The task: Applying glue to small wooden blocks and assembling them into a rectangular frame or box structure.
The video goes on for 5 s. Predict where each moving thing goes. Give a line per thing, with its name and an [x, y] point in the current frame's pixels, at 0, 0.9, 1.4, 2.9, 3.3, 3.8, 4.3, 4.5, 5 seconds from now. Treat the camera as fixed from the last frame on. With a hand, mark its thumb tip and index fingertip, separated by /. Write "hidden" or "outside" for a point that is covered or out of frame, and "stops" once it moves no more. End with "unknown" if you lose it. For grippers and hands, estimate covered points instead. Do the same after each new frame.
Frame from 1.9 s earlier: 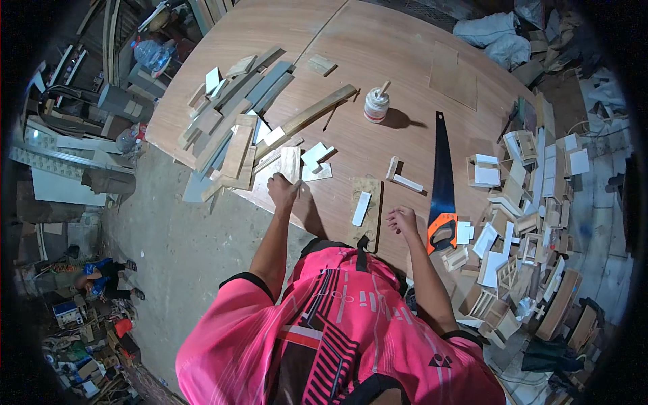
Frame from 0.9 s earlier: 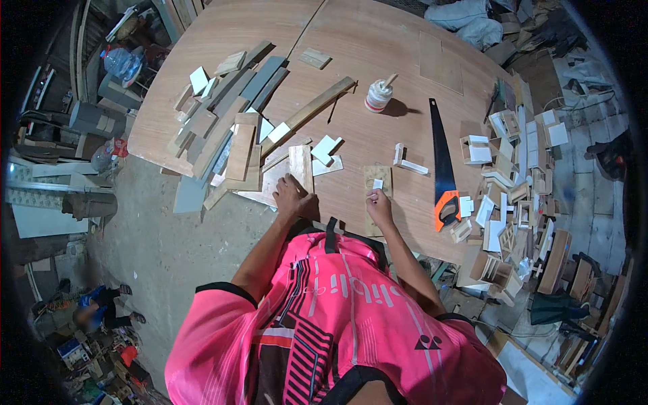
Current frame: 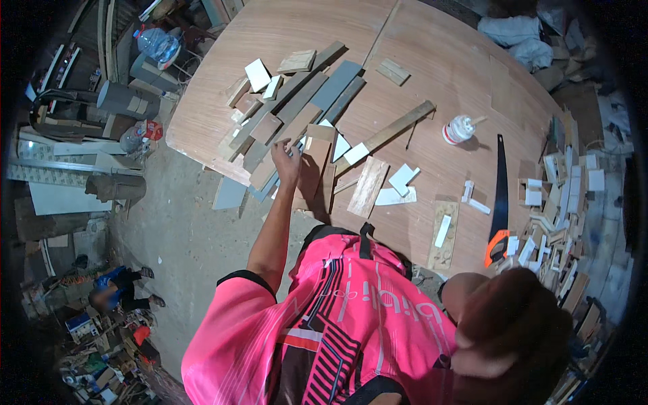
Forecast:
white-faced block with bare wood edges: [273, 87] [303, 87] [416, 181] [476, 190] stops
left hand: [294, 147]/[290, 140] [299, 104]/[290, 92] [397, 187]/[400, 164] [415, 219]/[409, 209] [411, 223]/[406, 214] stops
right hand: [480, 357]/[484, 359] [405, 152]/[406, 169] [425, 182]/[426, 173] [478, 195]/[480, 188] [477, 194]/[479, 187] [476, 193]/[478, 187] [477, 193]/[479, 187] stops

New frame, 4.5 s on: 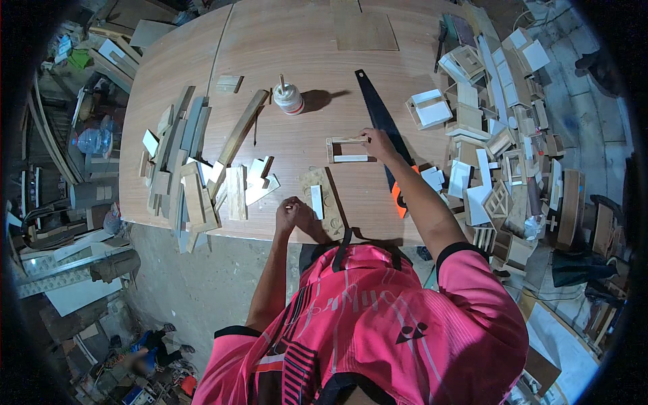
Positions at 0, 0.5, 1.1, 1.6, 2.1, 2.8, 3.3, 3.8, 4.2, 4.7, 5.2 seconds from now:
white-faced block with bare wood edges: [349, 140] [351, 139] [348, 140] [350, 140] [350, 140] [365, 149] [380, 195] [403, 211] [401, 196] [419, 194] [422, 198]
white laminated block with white edge: [350, 158] [350, 158] [350, 158] [350, 158] [350, 158] [363, 157] [386, 213] [411, 200] [400, 203] [416, 226] [418, 231]
left hand: [297, 203]/[297, 198] [298, 204]/[295, 198] [299, 205]/[295, 198] [299, 205]/[296, 197] [297, 198]/[292, 191] [278, 223]/[276, 217] [362, 235]/[364, 181] [373, 210]/[372, 168] [364, 207]/[363, 163] [376, 235]/[374, 172] [371, 220]/[371, 186]
right hand: [362, 143]/[360, 135] [368, 143]/[364, 132] [365, 142]/[362, 132] [380, 162]/[378, 153] [367, 185]/[370, 174] [368, 167]/[369, 148] [400, 212]/[391, 193] [431, 219]/[440, 171] [425, 228]/[436, 175] [435, 231]/[450, 188] [432, 238]/[463, 184]

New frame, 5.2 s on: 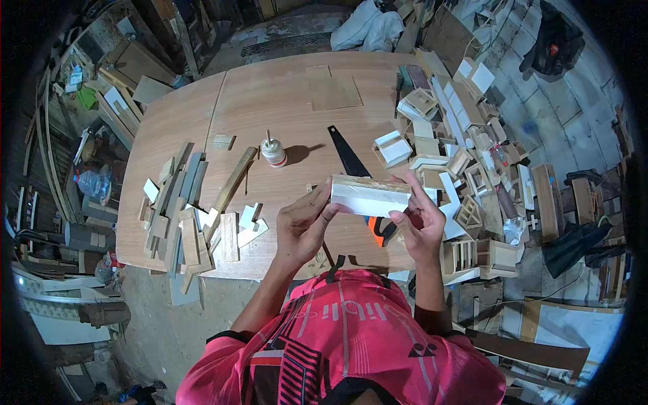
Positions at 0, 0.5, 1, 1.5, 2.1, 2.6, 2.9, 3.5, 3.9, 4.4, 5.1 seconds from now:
white-faced block with bare wood edges: [371, 182] [371, 183] [368, 185] [348, 187] [348, 189] [336, 203] [336, 204] [354, 208] [354, 204] [361, 216] [356, 212]
white laminated block with white edge: [370, 200] [368, 201] [366, 203] [353, 203] [357, 202] [353, 211] [353, 209] [362, 208] [359, 202] [368, 220] [363, 213]
left hand: [336, 207]/[332, 181] [333, 207]/[329, 187] [329, 207]/[324, 188] [331, 210]/[297, 178] [336, 216]/[323, 190] [326, 226]/[317, 172] [331, 234]/[321, 174] [359, 216]/[358, 201] [343, 204]/[345, 200] [327, 220]/[343, 213] [324, 213]/[340, 207]
right hand: [388, 215]/[406, 173] [391, 213]/[413, 185] [387, 216]/[409, 188] [381, 208]/[384, 182] [379, 213]/[375, 194] [382, 217]/[371, 201] [381, 214]/[375, 196] [370, 218]/[385, 153] [371, 227]/[376, 191] [384, 239]/[377, 200] [381, 234]/[370, 193]

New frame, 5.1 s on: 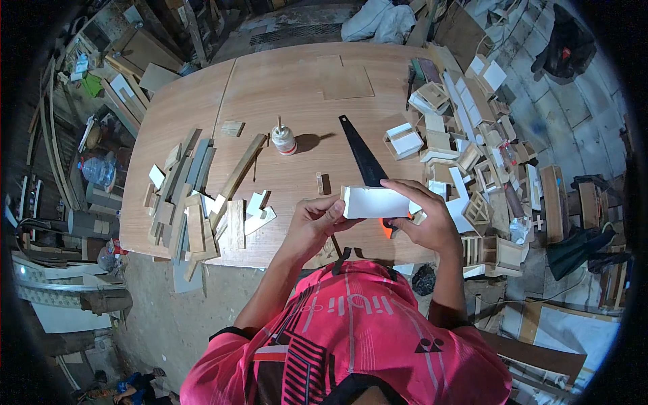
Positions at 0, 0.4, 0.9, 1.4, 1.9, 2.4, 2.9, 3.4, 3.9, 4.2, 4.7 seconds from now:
white-faced block with bare wood edges: [371, 201] [363, 208] [362, 207] [345, 206] [349, 205] [339, 203] [335, 223] hidden hidden hidden [339, 221]
white laminated block with white edge: [378, 202] [369, 194] [400, 192] [372, 208] [376, 208] [380, 205] [377, 215] [358, 217] [348, 238] [334, 229] [317, 221]
left hand: [339, 201]/[354, 196] [351, 211]/[343, 176] [350, 218]/[344, 183] [357, 228]/[350, 187] [359, 225]/[352, 186] [338, 211]/[337, 199] [326, 224]/[318, 209] [345, 223]/[346, 212] [335, 256]/[328, 238] [332, 252]/[317, 230] [323, 241]/[308, 216]
right hand: [394, 224]/[386, 183] [379, 223]/[385, 181] [389, 212]/[399, 175] [360, 230]/[365, 187] [361, 229]/[370, 183] [373, 219]/[406, 162] [368, 234]/[406, 173] [365, 234]/[385, 195] [364, 234]/[367, 199] [344, 224]/[343, 197] [332, 212]/[323, 194]

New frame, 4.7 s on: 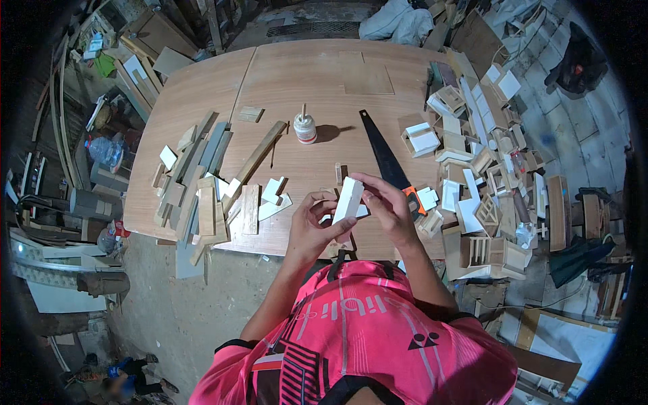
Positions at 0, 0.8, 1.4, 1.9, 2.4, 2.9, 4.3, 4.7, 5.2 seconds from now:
white-faced block with bare wood edges: [361, 211] [361, 211] [361, 211] [347, 207] [294, 200] [284, 200] hidden hidden hidden
white laminated block with white edge: [347, 204] [281, 229] [267, 233] [265, 206] [249, 212] [258, 207] [436, 316] [447, 297] [439, 285]
narrow white strip: hidden [325, 217] [325, 212] [296, 219] stops
plywood sanding board: [335, 231] [335, 231] [335, 231] [335, 231] [335, 231] [326, 216] [463, 367] [473, 348] [458, 339]
left hand: [352, 224]/[336, 199] [284, 225]/[290, 225] [270, 228]/[276, 229] [266, 207]/[271, 207] [250, 211]/[256, 211] [253, 199]/[268, 205] [419, 316]/[452, 316] [430, 303]/[463, 296] [425, 289]/[457, 281]
right hand: [365, 195]/[356, 177] [327, 231]/[331, 222] [324, 219]/[333, 208] [337, 216]/[352, 210] [309, 219]/[317, 210] [327, 233]/[348, 212] [446, 347]/[468, 334] [452, 331]/[475, 319] [439, 319]/[464, 308]

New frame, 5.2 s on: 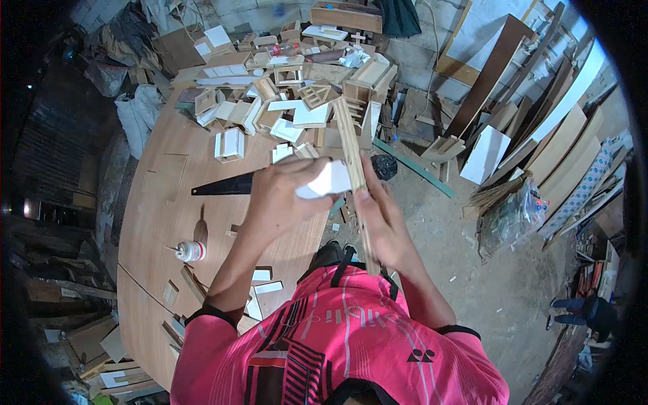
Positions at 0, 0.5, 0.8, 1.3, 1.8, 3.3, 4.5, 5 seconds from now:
white laminated block with white edge: [325, 180] [334, 173] [344, 186] [341, 193] [337, 196] [341, 167] [352, 184] [356, 192]
plywood sanding board: [355, 182] [371, 182] [390, 197] [384, 194] [378, 207] [409, 193] [403, 195] [406, 201]
left hand: [326, 197]/[325, 160] [338, 194]/[337, 155] [349, 204]/[350, 165] [343, 211]/[353, 174] [344, 210]/[341, 177] [347, 183]/[346, 147] [348, 205]/[359, 166] [354, 206]/[366, 167]
right hand: [358, 189]/[364, 154] [371, 202]/[381, 162] [398, 201]/[380, 178] [385, 204]/[380, 174] [384, 193]/[366, 172] [405, 197]/[405, 162] [393, 198]/[395, 162] [395, 202]/[402, 165]

